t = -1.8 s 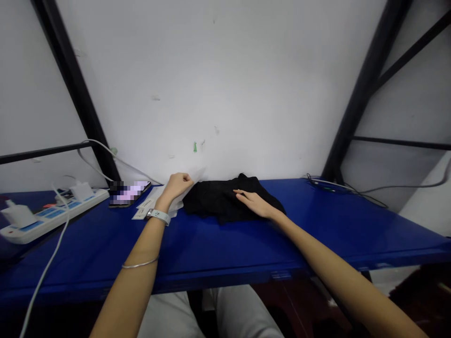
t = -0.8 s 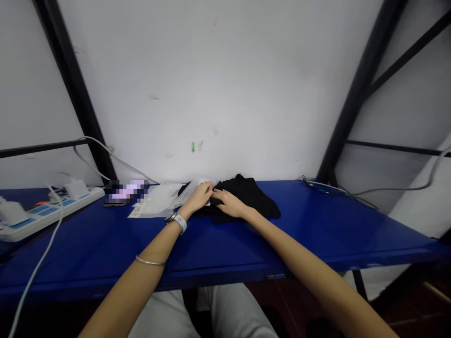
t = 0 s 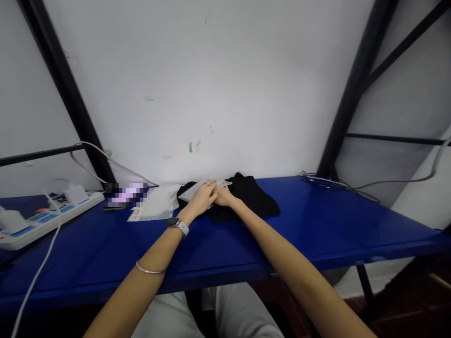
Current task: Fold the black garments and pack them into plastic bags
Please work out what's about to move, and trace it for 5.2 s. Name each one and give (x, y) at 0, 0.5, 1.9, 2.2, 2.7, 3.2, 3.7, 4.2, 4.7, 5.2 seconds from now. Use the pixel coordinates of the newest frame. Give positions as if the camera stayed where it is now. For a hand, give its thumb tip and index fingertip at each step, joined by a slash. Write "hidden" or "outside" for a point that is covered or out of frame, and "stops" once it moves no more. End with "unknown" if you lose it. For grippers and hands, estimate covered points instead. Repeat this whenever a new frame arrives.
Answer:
translucent plastic bag: (202, 189) (201, 188) (213, 186) (209, 182) (205, 179) (274, 178) (284, 186) stops
black garment: (214, 190) hidden hidden (211, 183) (207, 181) (276, 179) hidden hidden hidden hidden
black garment: (245, 195) (245, 195) (245, 195) (245, 195) (245, 195) (245, 195) (224, 199) (222, 196) (224, 198) (224, 193)
left hand: (216, 192)/(218, 194) (214, 188)/(218, 192) (205, 193)/(196, 194) (193, 173)/(186, 176) (186, 167)/(181, 169) (195, 190)/(198, 188) (198, 192)/(197, 196) (190, 190)/(193, 182) (197, 178)/(198, 180) (186, 196)/(186, 194)
right hand: (210, 197)/(206, 192) (208, 199)/(205, 198) (230, 188)/(229, 187) (229, 186)/(228, 179) (223, 180)/(221, 175) (287, 184)/(285, 178) (243, 188)/(243, 180) (251, 181)/(246, 177) (251, 178)/(247, 176) (272, 201)/(268, 198)

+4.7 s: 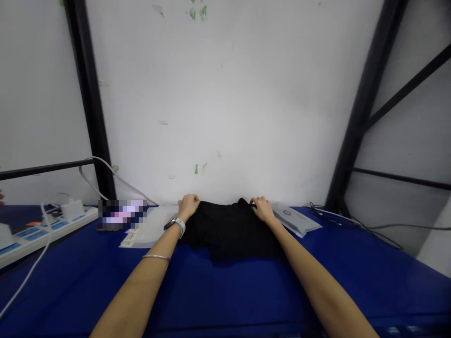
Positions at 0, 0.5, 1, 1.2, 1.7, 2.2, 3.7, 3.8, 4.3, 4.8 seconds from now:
translucent plastic bag: (148, 226) (148, 226) (148, 226) (148, 226) (148, 226) (148, 226) (156, 231) (156, 232) (165, 217) (191, 228)
black garment: (225, 227) (228, 230) (224, 227) (216, 225) (224, 227) (223, 223) (230, 230) (226, 231) (221, 233) (220, 232)
left hand: (198, 202)/(200, 203) (186, 225)/(186, 221) (195, 225)/(191, 224) (198, 210)/(197, 211) (210, 206)/(209, 211) (219, 219)/(217, 209) (169, 222)/(166, 226) (168, 220)/(166, 223) (173, 205)/(173, 208) (205, 227)/(203, 231)
right hand: (254, 206)/(251, 203) (279, 238)/(274, 233) (220, 242)/(220, 241) (208, 230)/(209, 229) (234, 224)/(234, 217) (224, 214)/(234, 230) (225, 223)/(227, 210) (216, 236)/(219, 217) (219, 225)/(217, 223) (223, 226)/(221, 220)

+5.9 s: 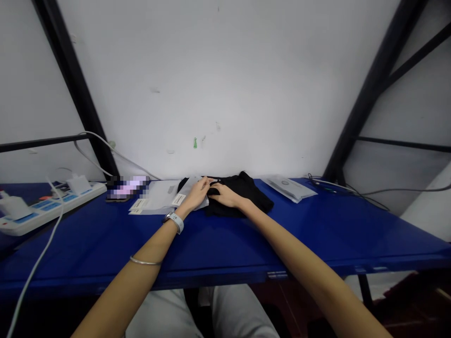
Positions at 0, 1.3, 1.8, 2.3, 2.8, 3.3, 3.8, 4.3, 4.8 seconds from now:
translucent plastic bag: (192, 191) (208, 181) (208, 182) (208, 180) (209, 184) (215, 183) (217, 184) (216, 191) (280, 176)
black garment: (214, 192) (215, 182) (215, 182) (214, 182) (214, 183) (217, 183) (220, 184) (217, 192) (282, 175)
left hand: (210, 183)/(214, 184) (210, 188)/(214, 187) (206, 194)/(208, 195) (207, 188)/(210, 190) (202, 201)/(203, 196) (204, 192)/(202, 197) (194, 193)/(194, 195) (196, 190)/(208, 183) (202, 188)/(204, 180)
right hand: (208, 196)/(204, 195) (207, 183)/(205, 181) (207, 186)/(207, 180) unknown

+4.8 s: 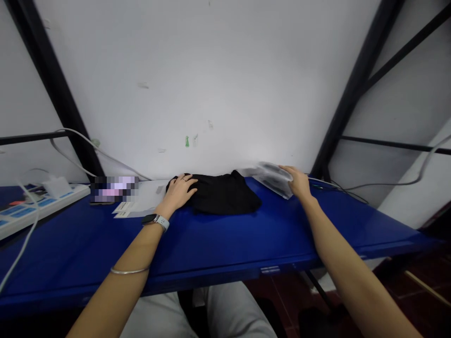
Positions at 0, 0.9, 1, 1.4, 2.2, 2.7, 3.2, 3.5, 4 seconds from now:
translucent plastic bag: (272, 174) (281, 180) stops
black garment: (218, 193) (217, 192) (216, 192) (216, 190) (219, 183) (220, 185) (208, 188) (197, 180) (216, 187)
left hand: (195, 187)/(197, 180) (187, 177)/(191, 175) (185, 176)/(188, 174) (179, 178)/(183, 177) (193, 176)/(198, 168) (179, 184)/(180, 184) (175, 185)/(171, 185) (195, 166)/(193, 164) (205, 183)/(194, 191)
right hand: (290, 180)/(278, 167) (237, 176)/(228, 171) (235, 176)/(227, 172) (237, 173)/(233, 172) (254, 186)/(250, 185) (258, 197)/(253, 194) (229, 196)/(226, 195) (217, 168)/(211, 172) (227, 185)/(226, 182)

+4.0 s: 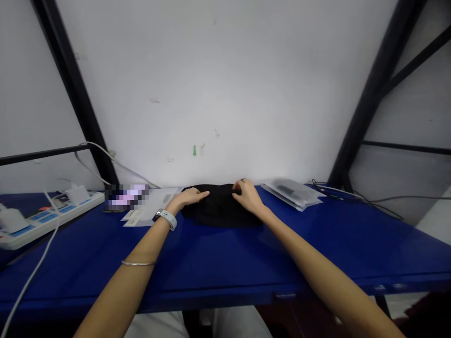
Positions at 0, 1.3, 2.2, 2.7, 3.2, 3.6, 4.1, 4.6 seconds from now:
translucent plastic bag: (150, 207) (157, 208) (159, 207) (160, 206) (177, 203) (194, 200) (194, 198) (199, 196)
black garment: (221, 199) (229, 201) (231, 202) (230, 201) (231, 193) (223, 203) (218, 209) (214, 204)
left hand: (211, 193)/(200, 201) (177, 199)/(170, 204) (171, 204)/(166, 205) (169, 203)/(167, 202) unknown
right hand: (234, 195)/(233, 192) (216, 215)/(224, 193) (236, 206)/(231, 196) (232, 209)/(233, 192) (241, 203)/(232, 183) (231, 206)/(216, 197) (223, 214)/(207, 207) (217, 208)/(207, 203)

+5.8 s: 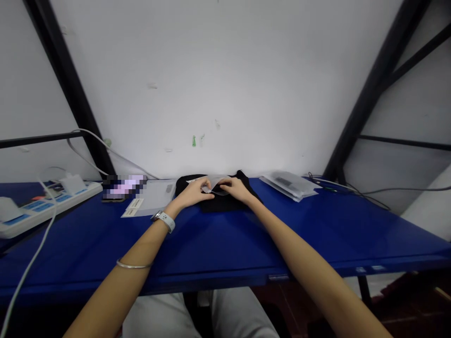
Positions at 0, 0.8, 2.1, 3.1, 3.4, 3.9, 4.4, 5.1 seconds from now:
translucent plastic bag: (214, 184) (225, 181) (280, 168) (294, 177) stops
black garment: (218, 186) (224, 182) (282, 168) hidden hidden hidden hidden hidden
black garment: (222, 202) (222, 202) (222, 202) (228, 223) (226, 224) (228, 212) (229, 220) (224, 189)
left hand: (213, 192)/(209, 190) (207, 182)/(204, 185) (197, 185)/(201, 179) (198, 194)/(197, 194) (186, 198)/(185, 197) (188, 180)/(185, 182) (187, 210)/(183, 206) (205, 166)/(212, 168)
right hand: (220, 186)/(215, 186) (244, 183)/(242, 185) (300, 177)/(292, 161) (249, 187)/(244, 185) (246, 190)/(238, 185) (259, 177)/(258, 179) (253, 209)/(248, 212) (217, 181)/(218, 169)

